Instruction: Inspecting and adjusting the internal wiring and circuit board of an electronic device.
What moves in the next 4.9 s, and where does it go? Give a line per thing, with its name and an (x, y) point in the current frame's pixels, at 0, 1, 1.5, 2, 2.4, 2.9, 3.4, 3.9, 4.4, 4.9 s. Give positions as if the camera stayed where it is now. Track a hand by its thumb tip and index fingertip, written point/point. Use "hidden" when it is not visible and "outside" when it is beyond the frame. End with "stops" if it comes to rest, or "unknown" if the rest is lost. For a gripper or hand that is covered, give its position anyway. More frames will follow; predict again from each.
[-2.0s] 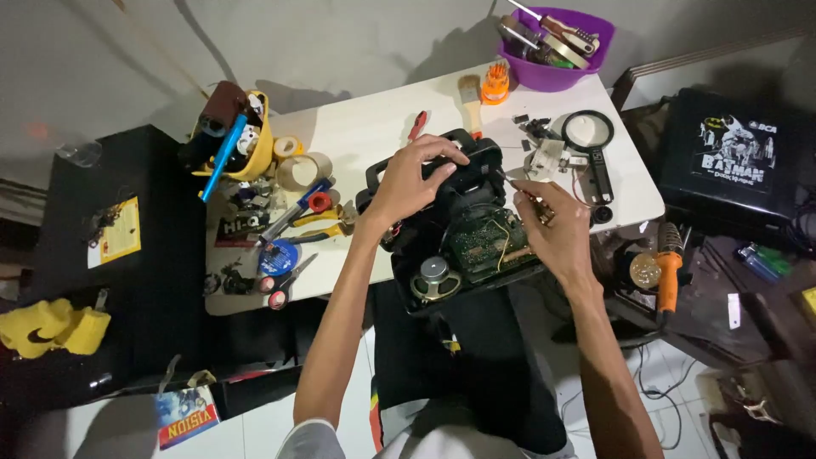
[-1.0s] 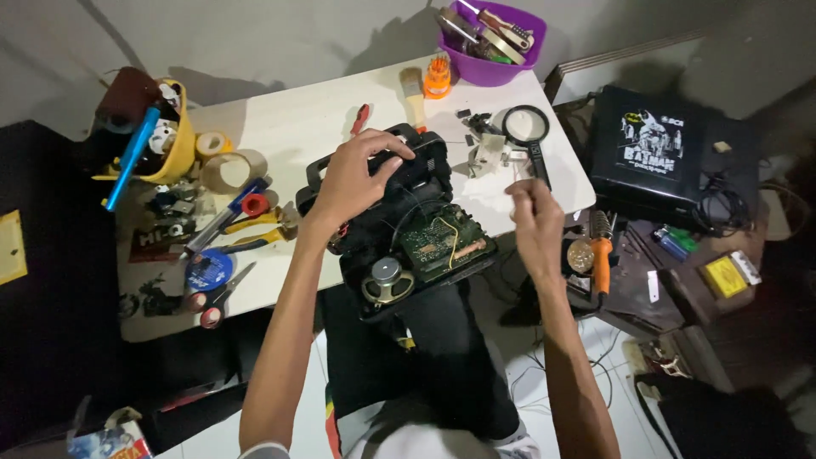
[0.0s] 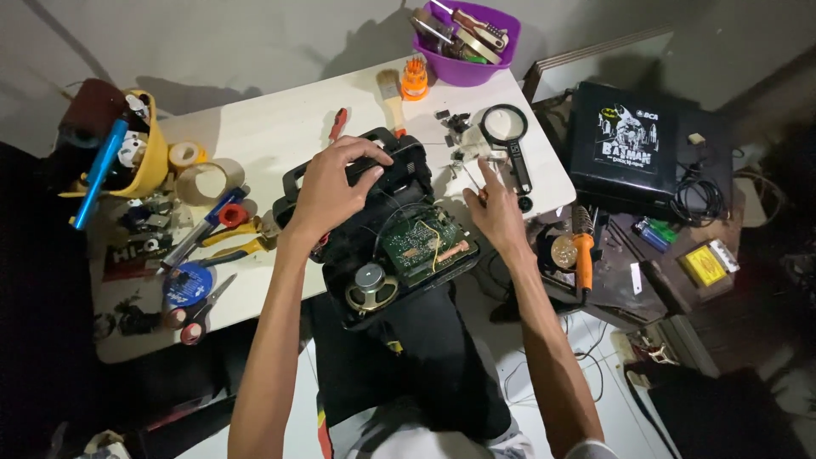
thin metal hand tool: (472, 181) (422, 210) (427, 210) (422, 212) (426, 214) (423, 214) (429, 212) (438, 210) (429, 213) (427, 214)
right hand: (465, 197)/(478, 167) (427, 213)/(411, 195) (423, 203)/(423, 206) (416, 216)/(414, 212) (417, 214)/(418, 210) (418, 212)/(417, 210) (423, 211)/(422, 210) (433, 207)/(430, 206) (424, 213)/(421, 209) (422, 211)/(419, 210)

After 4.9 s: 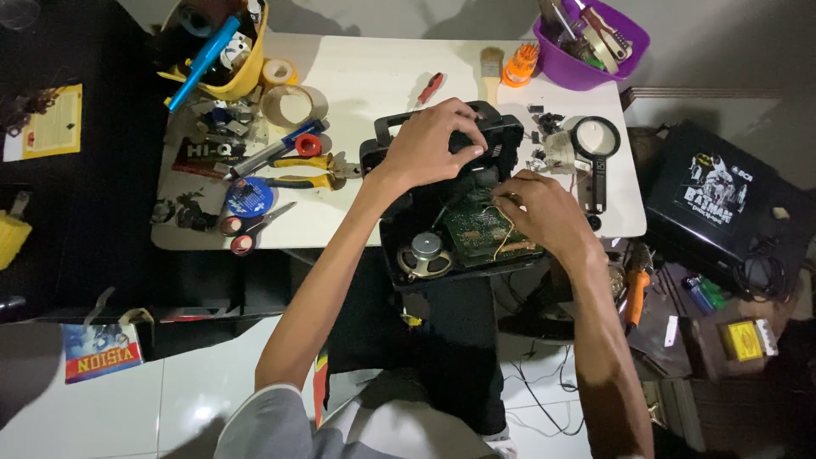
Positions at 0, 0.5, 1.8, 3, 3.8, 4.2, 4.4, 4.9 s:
thin metal hand tool: (502, 203) (503, 199) (498, 200) (521, 187) (531, 185) (509, 203) stops
left hand: (479, 148)/(484, 147) (480, 150)/(483, 151) (477, 151)/(480, 149) (473, 172)/(481, 155) (462, 164)/(472, 161) (466, 158)/(478, 160) stops
right hand: (499, 199)/(494, 196) (497, 200)/(492, 194) (493, 202)/(490, 199) (521, 189)/(514, 185) (524, 186)/(520, 183) (509, 205)/(500, 200) (500, 202)/(492, 195) (502, 203)/(496, 197)

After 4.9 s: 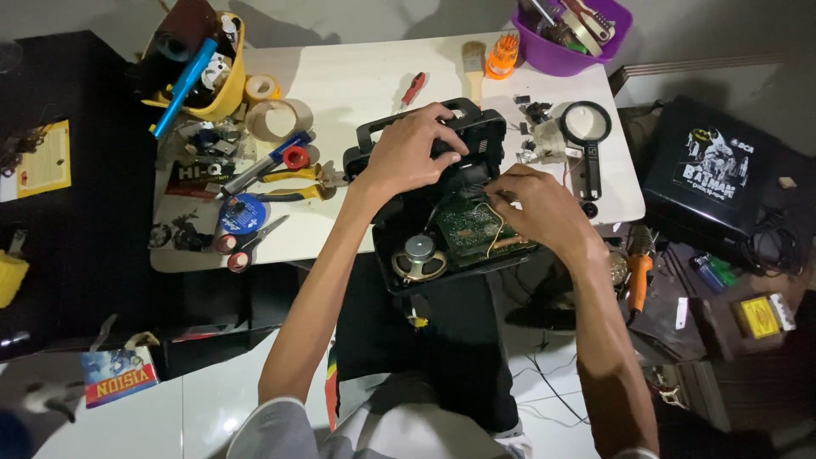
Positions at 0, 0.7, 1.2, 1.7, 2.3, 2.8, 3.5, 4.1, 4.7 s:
thin metal hand tool: (497, 198) (495, 197) (504, 198) (508, 185) (500, 173) (564, 197) (576, 189) hidden hidden
black magnifying glass: (588, 136) (588, 136) (588, 136) (588, 136) (588, 136) (588, 136) (588, 136) (596, 134) (591, 120)
left hand: (455, 158)/(462, 158) (455, 160)/(460, 159) (458, 158)/(463, 156) (459, 174)/(463, 159) (446, 172)/(456, 162) (467, 166)/(469, 157) (469, 164)/(471, 165) (466, 162)/(468, 160) (463, 162)/(463, 160)
right hand: (493, 199)/(487, 193) (489, 199)/(486, 195) (505, 201)/(497, 197) (515, 189)/(506, 185) (507, 180)/(499, 173) (574, 213)/(557, 185) (571, 203)/(576, 201) (602, 174)/(613, 172) (564, 136)/(567, 132)

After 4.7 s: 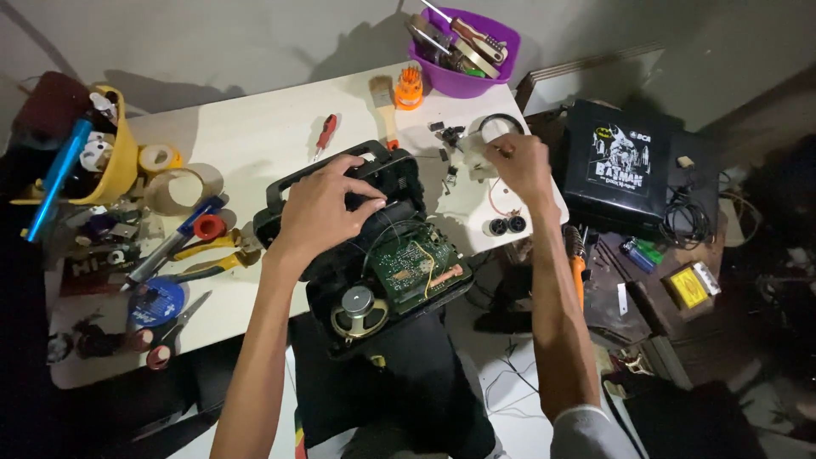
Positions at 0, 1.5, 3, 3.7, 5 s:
left hand: (380, 205)/(381, 202) (378, 208)/(381, 204) (379, 213)/(383, 208) (402, 242)/(410, 242) (415, 263)/(416, 263)
right hand: (481, 154)/(484, 149) (472, 157)/(476, 149) (468, 262)/(478, 283) (475, 242)/(468, 240) (404, 140)/(415, 143)

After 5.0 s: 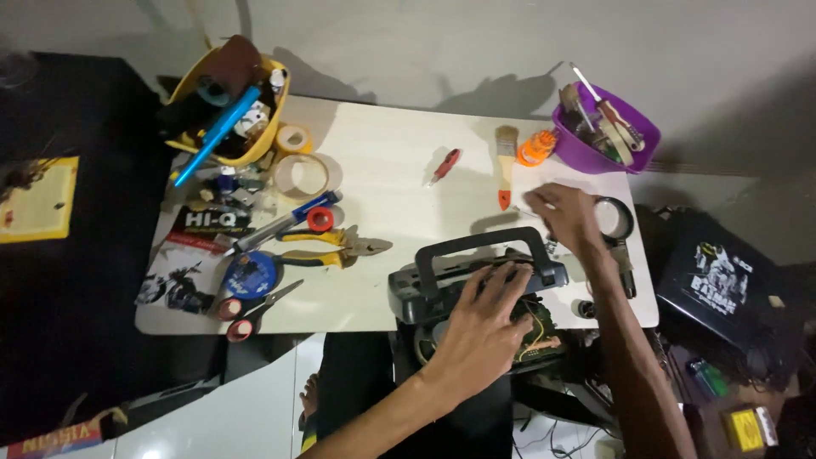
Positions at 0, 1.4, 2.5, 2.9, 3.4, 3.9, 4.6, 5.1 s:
black portable radio: (477, 303) (480, 305) (479, 304) (503, 288) (490, 293) (504, 282) (504, 261) (480, 279)
thin metal hand tool: hidden hidden (359, 230) (376, 232) (395, 229) hidden hidden (362, 168)
yellow-handled pliers: (334, 247) (334, 247) (313, 254) (332, 253) (356, 258) (341, 261) stops
small red cutter: (445, 166) (439, 175) hidden hidden hidden hidden (445, 195) (445, 195)
large beige tape roll: (302, 176) (302, 176) (302, 176) (302, 176) (302, 176) (299, 176) (335, 166) (329, 177)
left hand: (523, 325)/(523, 325) (516, 318)/(511, 330) (551, 340)/(541, 320) (586, 303)/(574, 257) (572, 336)/(588, 318) (492, 361)/(485, 332) (320, 382)/(313, 371) (487, 342)/(480, 330)
right hand: (524, 195)/(528, 199) (442, 177)/(432, 170) (375, 270)/(380, 241) (385, 252)/(399, 239) (420, 253)/(423, 241) (335, 193)/(330, 187) (347, 184)/(355, 179) (376, 192)/(377, 178)

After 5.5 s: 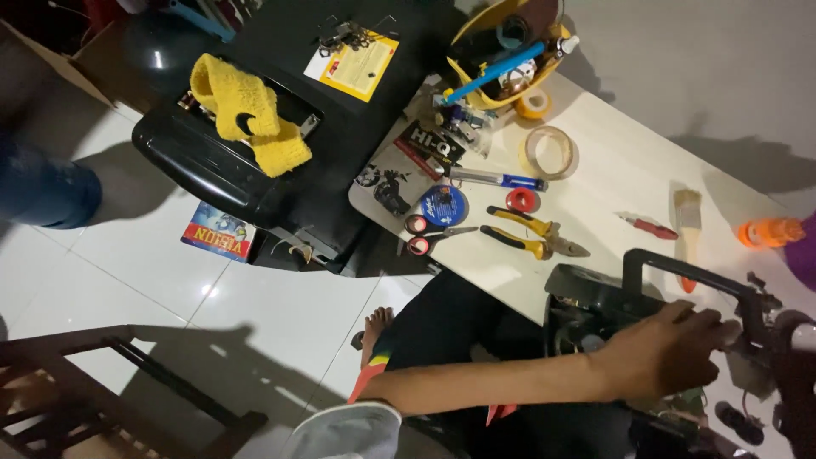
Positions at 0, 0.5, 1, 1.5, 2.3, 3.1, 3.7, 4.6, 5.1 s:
black portable radio: (635, 338) (638, 336) (632, 340) (668, 353) (670, 355) (664, 351) stops
left hand: (708, 366)/(727, 344) (675, 371)/(683, 366) (681, 368)/(680, 357) (687, 363)/(698, 362) (688, 365)/(701, 363) (684, 358)/(694, 357) stops

